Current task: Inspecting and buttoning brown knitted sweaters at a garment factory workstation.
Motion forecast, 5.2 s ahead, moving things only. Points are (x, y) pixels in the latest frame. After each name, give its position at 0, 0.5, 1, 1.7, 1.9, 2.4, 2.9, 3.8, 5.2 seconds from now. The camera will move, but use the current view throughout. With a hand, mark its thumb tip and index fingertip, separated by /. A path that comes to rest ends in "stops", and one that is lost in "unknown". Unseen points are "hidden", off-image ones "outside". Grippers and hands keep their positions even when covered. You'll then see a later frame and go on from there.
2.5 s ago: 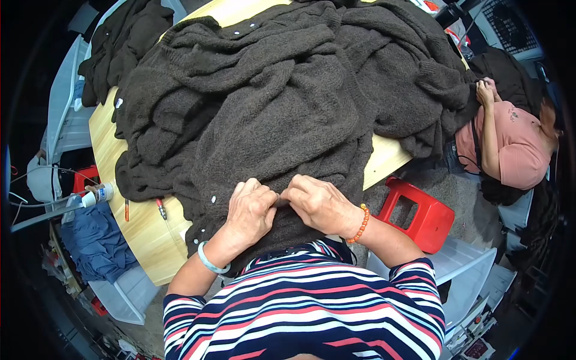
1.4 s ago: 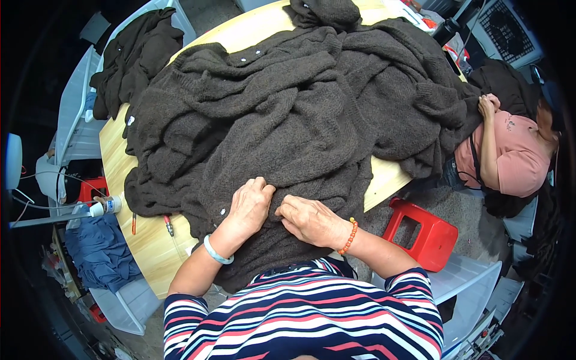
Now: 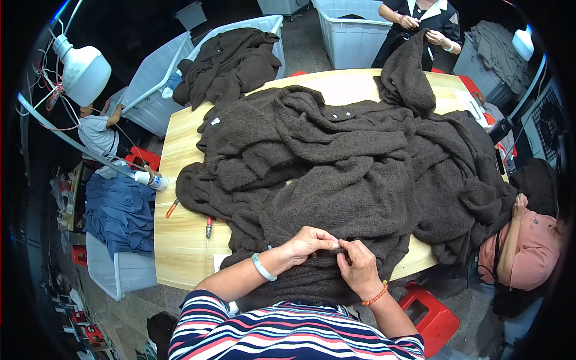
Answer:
dark brown knitted sweater with buttons: (328, 211) (342, 215) stops
left hand: (336, 242)/(338, 242) (327, 251)/(332, 244) (326, 249)/(329, 245) (326, 248)/(330, 246) (326, 249)/(330, 246) (325, 250)/(329, 247) (327, 249)/(328, 247) (327, 251)/(330, 248) (333, 256)/(332, 253)

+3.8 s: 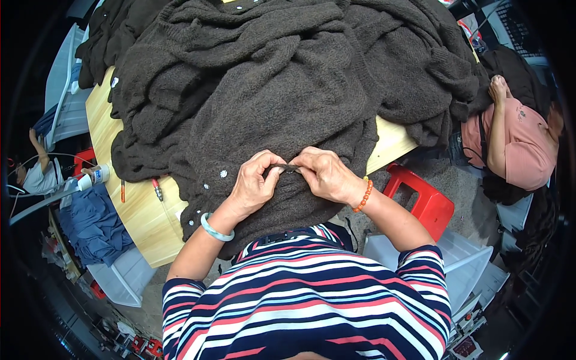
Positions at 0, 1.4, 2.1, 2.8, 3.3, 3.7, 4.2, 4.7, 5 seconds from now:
left hand: (277, 169)/(279, 164) (284, 174)/(282, 170) (274, 169)/(277, 162) (277, 172)/(280, 167) (273, 175)/(278, 169) (273, 172)/(278, 167) (276, 174)/(281, 169) (278, 172)/(279, 168) (273, 173)/(265, 166)
right hand: (302, 168)/(295, 164) (295, 167)/(294, 166) (296, 171)/(289, 162) (292, 174)/(289, 168) (296, 179)/(291, 170) (294, 177)/(292, 166) (295, 175)/(292, 174) (289, 172)/(289, 172) (292, 168)/(292, 169)

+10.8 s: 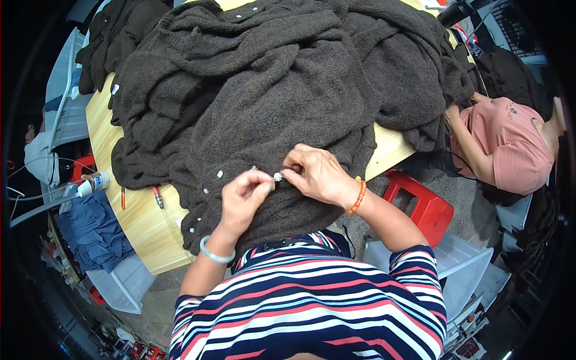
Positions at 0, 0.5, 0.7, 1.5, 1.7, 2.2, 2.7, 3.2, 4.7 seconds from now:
dark brown knitted sweater with buttons: (277, 126) (261, 134) (260, 138) (276, 140) (139, 26) hidden hidden hidden hidden
dark brown knitted sweater with buttons: hidden hidden hidden (255, 161) (255, 161) (255, 161) (254, 179) (268, 171) (250, 182)
left hand: (272, 189)/(270, 180) (192, 182)/(190, 172) (160, 309)/(162, 300) (241, 116)/(273, 104) (87, 29)/outside (178, 158)/(175, 142) (228, 234)/(215, 213) (235, 219)/(216, 193) (207, 237)/(192, 230)
right hand: (286, 173)/(288, 168) (293, 169)/(290, 113) (277, 134)/(262, 84) (315, 84)/(304, 56) (342, 91)/(339, 71) (317, 163)/(312, 130) (337, 187)/(323, 165) (280, 144)/(268, 121) (333, 158)/(323, 147)

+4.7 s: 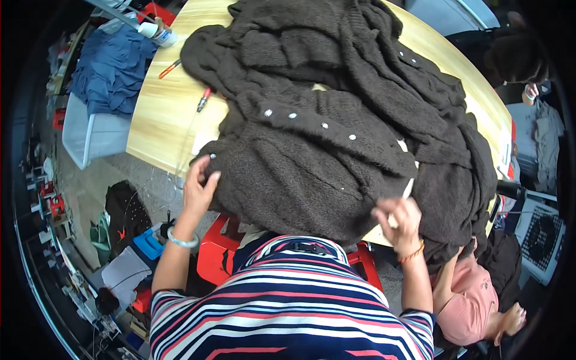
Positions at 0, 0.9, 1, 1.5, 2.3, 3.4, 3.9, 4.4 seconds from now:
dark brown knitted sweater with buttons: (301, 171) (308, 176) (303, 180) (320, 175) (350, 192) (354, 204) (339, 163) (336, 159)
left hand: (218, 174)/(210, 157) (213, 150)/(228, 137) (199, 130)/(216, 117) (251, 217)/(229, 185) (288, 226)/(322, 194) (212, 154)/(220, 151) (264, 90)/(257, 84) (264, 107)/(261, 95)
right hand: (376, 212)/(379, 201) (356, 220)/(351, 209) (383, 200)/(379, 190) (376, 202)/(382, 187) (317, 251)/(317, 249) (406, 302)/(408, 291) (407, 141)/(415, 131) (420, 157)/(424, 152)

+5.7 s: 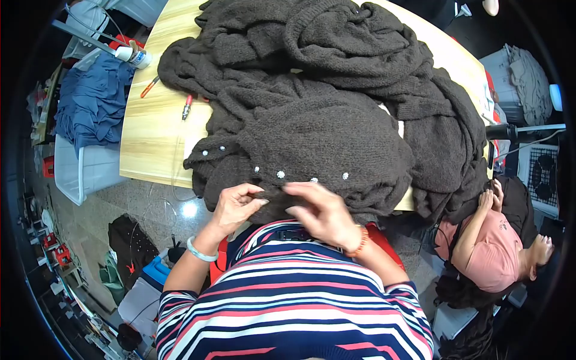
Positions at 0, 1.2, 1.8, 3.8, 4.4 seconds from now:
left hand: (260, 202)/(262, 194) (251, 177)/(256, 177) (260, 173)/(261, 169) (244, 183)/(249, 180) (250, 182)/(253, 177)
right hand: (299, 207)/(295, 191) (267, 208)/(269, 202) (260, 208)/(260, 199) (256, 194)/(258, 182) (267, 191)/(264, 180)

